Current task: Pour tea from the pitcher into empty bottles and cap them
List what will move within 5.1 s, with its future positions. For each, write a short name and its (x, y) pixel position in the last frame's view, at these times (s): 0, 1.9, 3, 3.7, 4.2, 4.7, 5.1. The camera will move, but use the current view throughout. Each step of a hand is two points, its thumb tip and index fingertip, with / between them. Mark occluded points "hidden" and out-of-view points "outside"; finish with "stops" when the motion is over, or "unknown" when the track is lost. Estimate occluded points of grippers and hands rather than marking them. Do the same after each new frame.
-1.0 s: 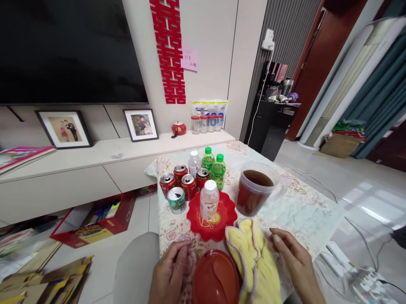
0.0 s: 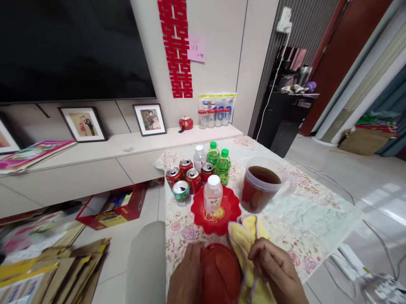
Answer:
orange pitcher lid: (219, 274) (284, 176) (263, 170) stops
right hand: (260, 248)/(249, 263) (286, 171)/(281, 173) (261, 167)/(260, 172) (260, 164)/(261, 168) (263, 168)/(262, 173) stops

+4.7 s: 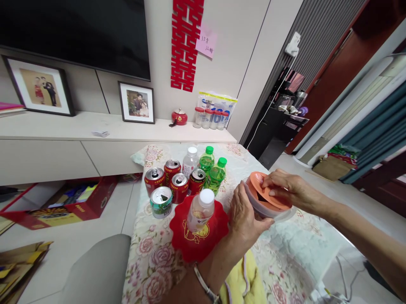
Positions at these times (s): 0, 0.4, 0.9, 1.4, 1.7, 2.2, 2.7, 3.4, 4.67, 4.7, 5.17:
orange pitcher lid: (268, 191) (265, 192) (262, 192) (262, 192) (262, 193) (263, 193) (262, 191) (262, 194) stops
left hand: (270, 221)/(244, 182) (268, 221)/(242, 183) (268, 218)/(244, 183) (268, 218)/(245, 186) (269, 221)/(244, 184) (271, 223)/(245, 186) (274, 221)/(245, 187) (276, 222)/(245, 187) (276, 224)/(244, 189) stops
right hand: (266, 189)/(264, 191) (264, 188)/(261, 191) (261, 186)/(266, 192) (262, 187)/(266, 193) (264, 191)/(263, 195) (268, 196)/(260, 199) (261, 191)/(264, 197) (267, 195)/(258, 182) (267, 194)/(252, 195) (267, 194)/(252, 195) (265, 194)/(257, 186)

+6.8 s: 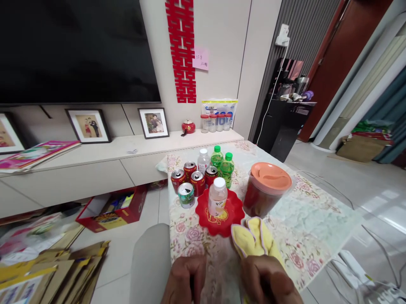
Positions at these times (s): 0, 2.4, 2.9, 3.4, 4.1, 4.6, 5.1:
white bottle cap: (219, 182) (219, 182) (217, 182) (255, 164) (279, 230) stops
left hand: (182, 255)/(194, 301) (225, 207)/(198, 187) unknown
right hand: (278, 270)/(260, 300) (231, 198)/(230, 195) (215, 186)/(218, 182) (252, 166)/(246, 155) (280, 222)/(277, 228) (297, 184)/(288, 185) (286, 178)/(292, 188)

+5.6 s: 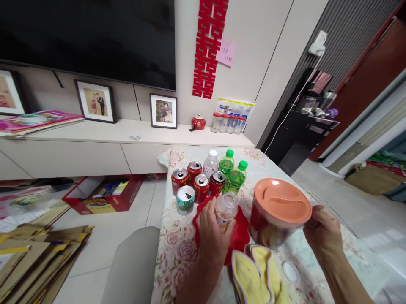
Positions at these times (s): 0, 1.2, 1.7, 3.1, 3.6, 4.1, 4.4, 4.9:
orange pitcher lid: (282, 201) (272, 200) (268, 198) stops
clear plastic tea pitcher: (273, 222) (266, 230) (263, 230) (264, 229) stops
right hand: (311, 205)/(320, 223) (308, 196)/(313, 207) (305, 195)/(309, 201) (303, 191)/(311, 202) (303, 191)/(310, 198) stops

